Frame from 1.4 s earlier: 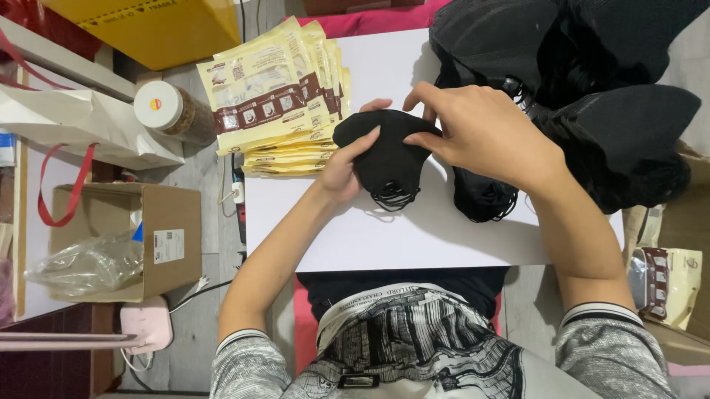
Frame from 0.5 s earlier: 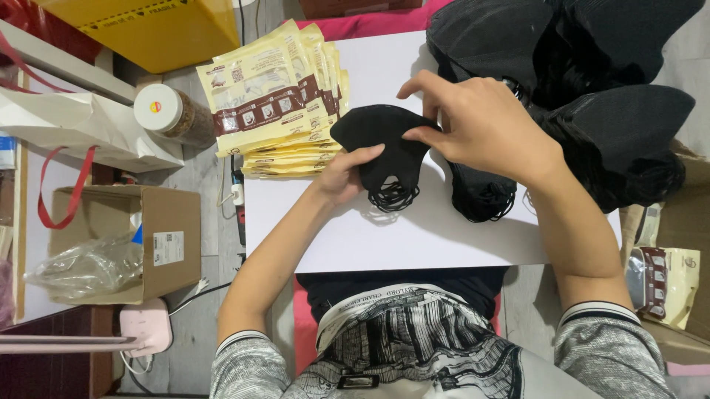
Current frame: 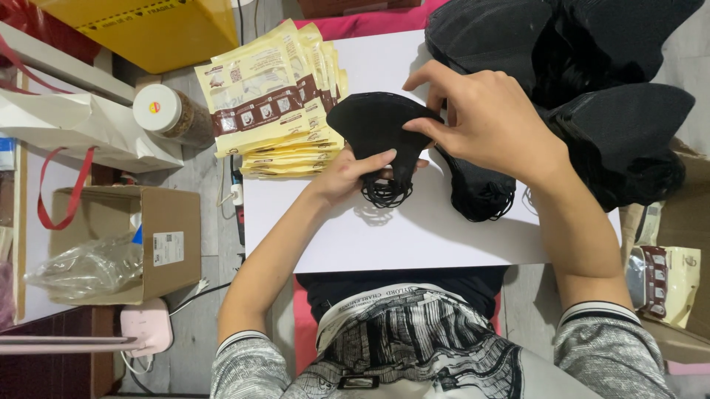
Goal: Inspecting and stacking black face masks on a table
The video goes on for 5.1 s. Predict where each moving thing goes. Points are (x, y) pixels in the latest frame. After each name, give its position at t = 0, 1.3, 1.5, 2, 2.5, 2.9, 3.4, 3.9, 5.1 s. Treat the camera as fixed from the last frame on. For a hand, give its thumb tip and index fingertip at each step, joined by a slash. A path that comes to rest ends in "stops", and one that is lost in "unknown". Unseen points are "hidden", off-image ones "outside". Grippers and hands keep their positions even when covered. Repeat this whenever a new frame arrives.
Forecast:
stack of black face masks: (384, 137) (389, 133) (390, 131) (392, 128) (390, 124) (388, 119) stops
left hand: (393, 155)/(412, 133) (397, 154)/(421, 135) (397, 151)/(422, 135) (398, 149)/(420, 135) (396, 144)/(419, 133) (394, 139)/(417, 125) (392, 135)/(412, 119) (392, 135)/(413, 120) (395, 132)/(412, 128)
right hand: (410, 126)/(414, 90) (420, 120)/(431, 98) (421, 118)/(431, 96) (423, 117)/(437, 98) (430, 116)/(445, 103) (453, 130)/(461, 117) (481, 134)/(472, 121) (476, 138)/(467, 122) (475, 136)/(464, 126)

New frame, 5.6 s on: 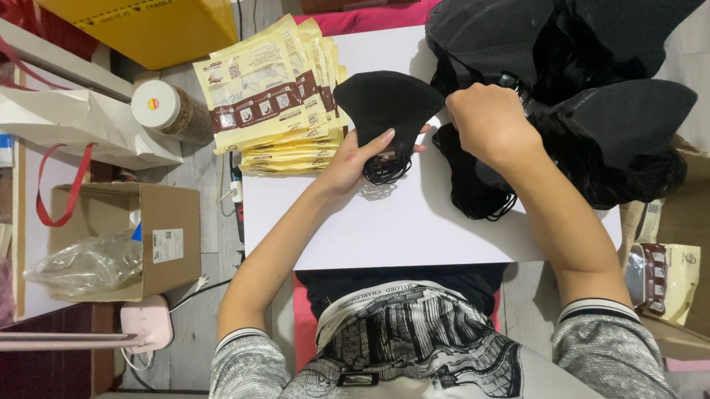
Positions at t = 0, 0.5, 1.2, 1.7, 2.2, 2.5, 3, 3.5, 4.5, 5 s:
stack of black face masks: (389, 114) (389, 114) (388, 115) (388, 115) (382, 113) (374, 111) (369, 109) (382, 104) (381, 112) (386, 119)
black face mask: (479, 175) (479, 170) (488, 162) (488, 135) (464, 137) (449, 133) (435, 146) (417, 170) (396, 170) (391, 141)
left hand: (396, 128)/(413, 123) (396, 130)/(413, 125) (394, 134)/(414, 119) (393, 134)/(414, 120) (392, 135)/(397, 126) (392, 135)/(398, 124) (392, 136)/(398, 124) (392, 136)/(399, 126) (398, 137)/(404, 131) (392, 147)/(403, 133)
right hand: (468, 121)/(466, 129) (475, 129)/(475, 127) (479, 132)/(480, 128) (473, 83)/(493, 76) (455, 78)/(491, 104) (467, 85)/(479, 103) (462, 114)/(454, 110) (427, 141)/(412, 139) (409, 157)/(407, 149) (413, 132)/(426, 125)

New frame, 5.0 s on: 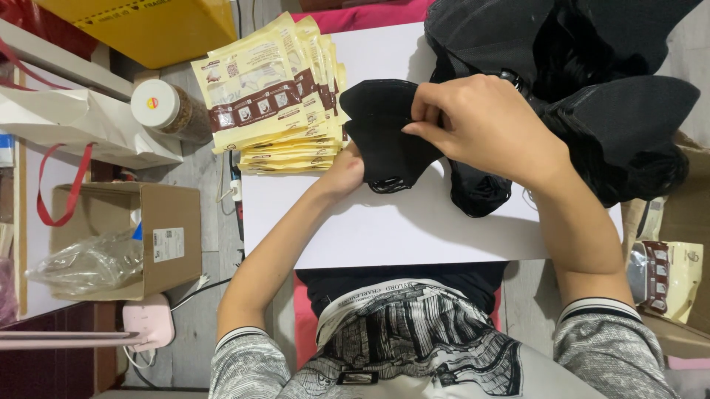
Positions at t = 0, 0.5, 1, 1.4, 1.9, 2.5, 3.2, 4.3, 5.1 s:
stack of black face masks: (386, 116) (390, 127) (391, 128) (392, 129) (391, 131) (390, 133) (387, 159) (385, 155) (384, 152)
left hand: (392, 145)/(403, 130) (386, 157)/(397, 139) (388, 156)/(398, 140) (389, 153)/(401, 137) (399, 159)/(423, 139) (387, 149)/(417, 132) (373, 135)/(394, 102) (371, 129)/(385, 111) (372, 130)/(385, 105)
right hand: (412, 129)/(426, 122) (415, 120)/(432, 114) (415, 114)/(434, 104) (414, 109)/(436, 102) (408, 103)/(436, 95) (405, 101)/(434, 98) (398, 121)/(409, 118) (395, 120)/(423, 119) (404, 121)/(436, 135)

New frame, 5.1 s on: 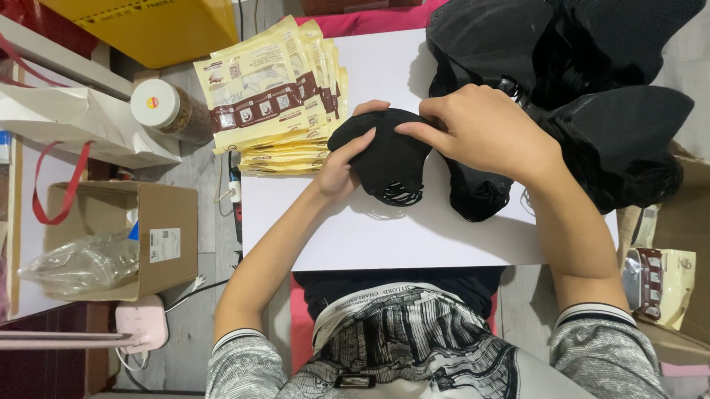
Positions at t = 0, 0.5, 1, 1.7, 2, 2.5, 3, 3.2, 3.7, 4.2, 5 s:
stack of black face masks: (385, 155) (385, 156) (383, 155) (384, 135) (388, 129) (387, 121) (387, 118) (388, 118) (388, 118) (386, 109) (384, 107)
left hand: (374, 133)/(387, 109) (372, 132)/(384, 122) (372, 144)/(395, 101) (392, 152)/(421, 143) (394, 152)/(419, 132) (393, 146)/(416, 133) (393, 144)/(416, 130) (395, 140)/(416, 132) (394, 138)/(414, 138) (390, 131)/(413, 125) (389, 126)/(410, 120)
right hand: (406, 125)/(437, 139) (408, 130)/(437, 141) (407, 140)/(425, 137) (406, 120)/(446, 119) (412, 114)/(447, 112) (414, 104)/(444, 103) (418, 105)/(451, 108) (419, 108)/(452, 108) (418, 109)/(451, 108) (444, 87)/(474, 103) (471, 135)/(471, 129)

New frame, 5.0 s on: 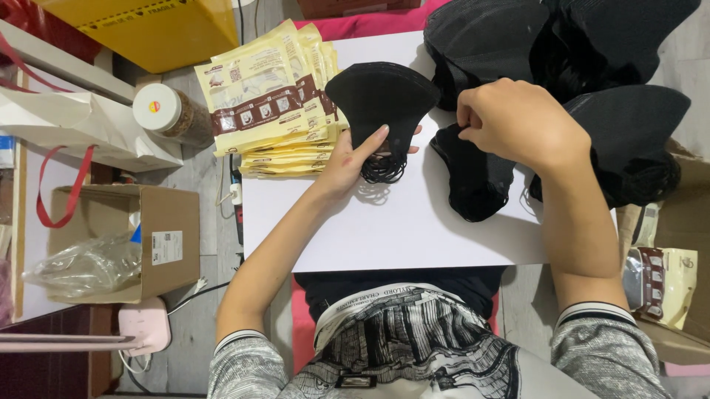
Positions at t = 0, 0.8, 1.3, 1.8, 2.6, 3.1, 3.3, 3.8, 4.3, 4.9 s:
black face mask: (477, 172) (477, 172) (477, 172) (477, 172) (477, 172) (477, 172) (477, 172) (473, 173) (479, 169) (479, 155)
right hand: (469, 135)/(469, 129) (472, 127)/(462, 124) (465, 121)/(464, 131) (470, 121)/(458, 123) (472, 120)/(458, 117) (469, 122)/(462, 126) (474, 123)/(468, 127) (475, 134)/(471, 127) (481, 135)/(478, 137) (466, 102)/(458, 101)

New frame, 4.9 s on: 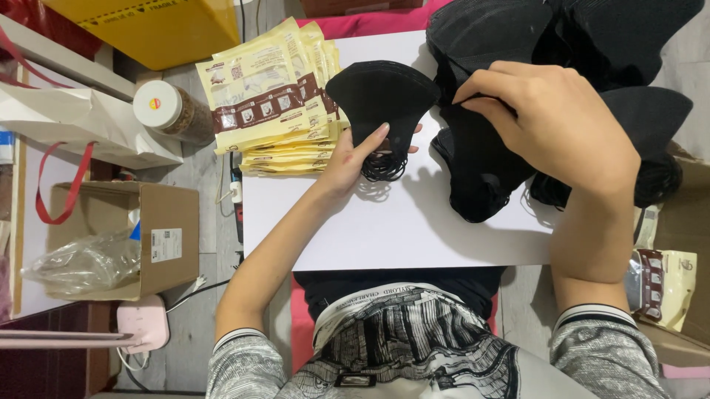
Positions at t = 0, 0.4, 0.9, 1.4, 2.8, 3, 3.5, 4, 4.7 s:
stack of black face masks: (383, 106) (382, 107) (382, 107) (381, 106) (379, 101) (382, 100) (382, 98) (387, 119) (392, 130)
black face mask: (486, 153) (484, 147) (489, 157) (467, 159) (424, 173) (414, 168) (391, 162) (390, 135) hidden
left hand: (388, 126)/(408, 117) (387, 126)/(407, 118) (387, 127)/(407, 118) (388, 126)/(406, 121) (390, 129)/(396, 120) (391, 129)/(397, 133) (392, 127)/(401, 127) (392, 137)/(404, 130) (393, 153)/(411, 136)
right hand: (470, 101)/(462, 100) (467, 101)/(471, 96) (468, 111)/(476, 104) (449, 106)/(478, 113) (424, 145)/(425, 147) (416, 144)/(418, 147) (408, 153)/(411, 142) (406, 116)/(435, 109) (409, 105)/(426, 78)

